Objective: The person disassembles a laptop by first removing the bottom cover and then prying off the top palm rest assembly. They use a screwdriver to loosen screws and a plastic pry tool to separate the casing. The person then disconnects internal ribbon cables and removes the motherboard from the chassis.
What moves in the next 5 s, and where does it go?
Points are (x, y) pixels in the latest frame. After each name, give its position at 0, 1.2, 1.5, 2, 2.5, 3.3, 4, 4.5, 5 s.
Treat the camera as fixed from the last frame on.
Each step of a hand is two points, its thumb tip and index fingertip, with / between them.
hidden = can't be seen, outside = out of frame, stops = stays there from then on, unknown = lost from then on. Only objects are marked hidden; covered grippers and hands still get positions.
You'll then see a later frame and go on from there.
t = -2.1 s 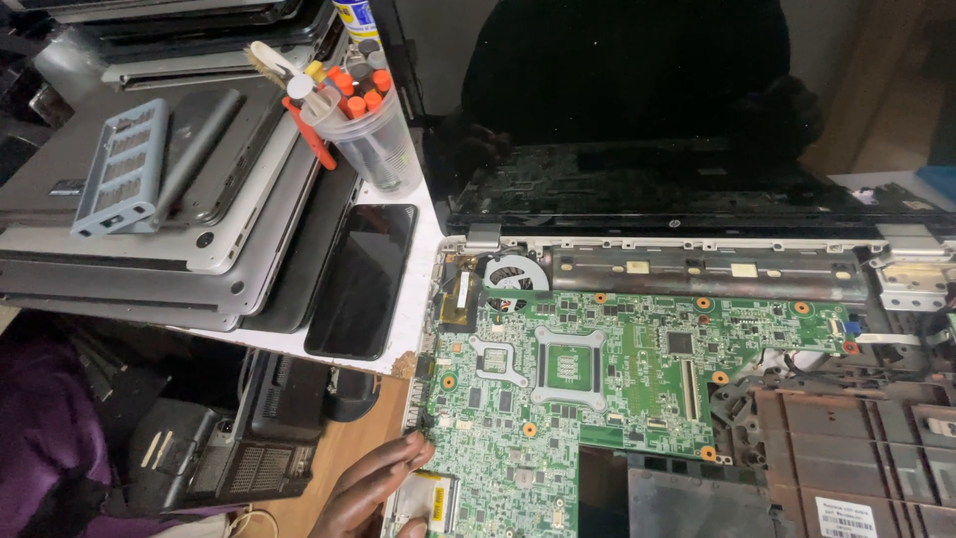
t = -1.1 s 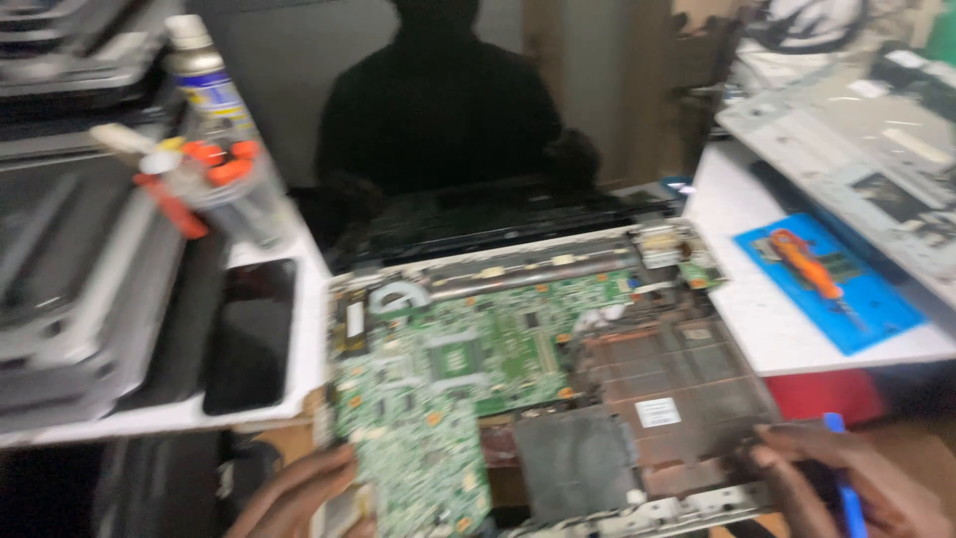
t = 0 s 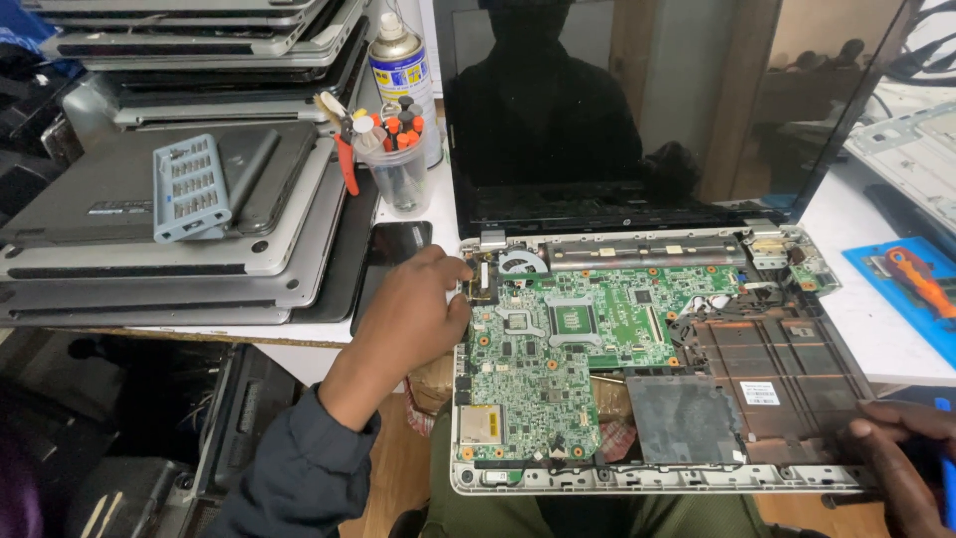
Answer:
blue plastic pry tool: (949, 490) (952, 491) (951, 484) (955, 482) (952, 476) outside (946, 462) (941, 461) (574, 341)
left hand: (458, 298)/(467, 276) (453, 283)/(473, 283) (441, 291)/(466, 291) (442, 295)/(466, 296) (462, 290)/(480, 295) (453, 302)/(472, 299) stops
right hand: (859, 430)/(866, 413) (857, 432)/(866, 413) (861, 434)/(871, 408) (861, 431)/(870, 409) (863, 430)/(871, 416) (869, 435)/(874, 420) (853, 427)/(862, 408) (846, 430)/(857, 406) (551, 379)/(516, 327)

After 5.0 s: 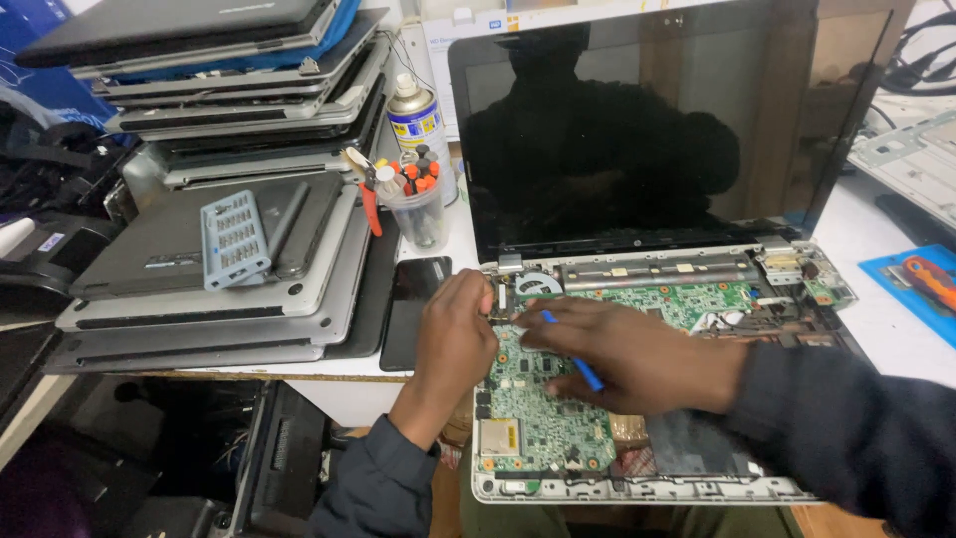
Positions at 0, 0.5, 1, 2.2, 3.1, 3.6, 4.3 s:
blue plastic pry tool: (575, 356) (558, 358) stops
black display cable with flat connector: (500, 297) (497, 296) (500, 273) (494, 243) stops
left hand: (465, 318)/(480, 315) (460, 321)/(467, 317) (458, 278)/(469, 280) (488, 248)/(468, 237) (487, 252)/(481, 227) stops
right hand: (555, 392)/(521, 344) (531, 396)/(507, 345) stops

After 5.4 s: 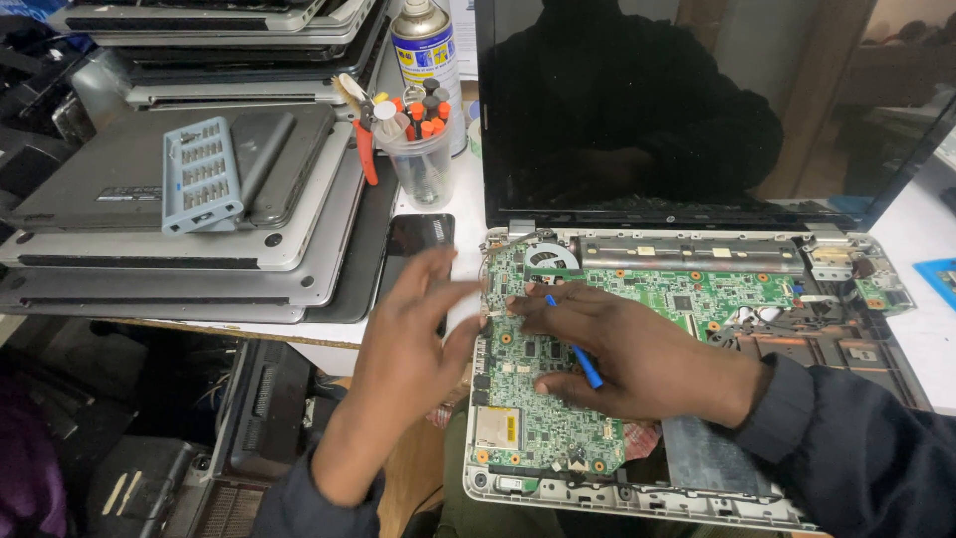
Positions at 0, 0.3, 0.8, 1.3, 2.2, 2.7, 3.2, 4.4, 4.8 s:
black display cable with flat connector: (508, 244) (508, 244) (508, 244) (508, 244) (508, 244) (508, 244) (510, 243) (571, 183) (570, 186)
left hand: (479, 317)/(485, 282) (483, 364)/(497, 359) (492, 360)/(482, 366) (502, 358)/(498, 355) (501, 351)/(503, 347) (457, 276)/(467, 275) (484, 248)/(489, 237) (534, 196)/(562, 141) (531, 201)/(579, 157)

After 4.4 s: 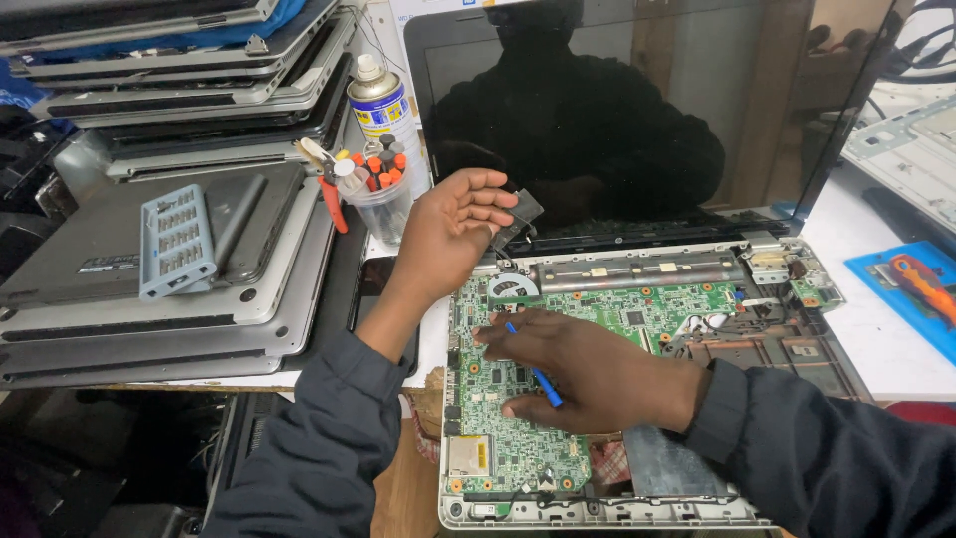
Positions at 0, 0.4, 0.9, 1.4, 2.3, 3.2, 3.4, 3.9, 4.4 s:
blue plastic pry tool: (536, 369) (534, 368) (535, 369) (534, 368) (533, 371) (592, 261) (554, 278) (524, 247) (600, 246)
black display cable with flat connector: (517, 217) (512, 221) (554, 257) (528, 241) (532, 237) (484, 243) (467, 305) (475, 244) (528, 240)
left hand: (485, 232)/(504, 181) (480, 237)/(516, 195) (524, 268)/(565, 233) (487, 262)/(518, 244) (480, 267)/(523, 250) (463, 412)/(471, 383) (458, 412)/(471, 384) (452, 415)/(474, 376) (474, 332)/(498, 290)
right hand: (508, 409)/(479, 353) (505, 408)/(479, 353) (506, 405)/(481, 352) (507, 407)/(482, 355) (505, 410)/(479, 357) (541, 274)/(547, 217) (514, 320)/(508, 250) (492, 252)/(484, 241) (552, 239)/(561, 246)

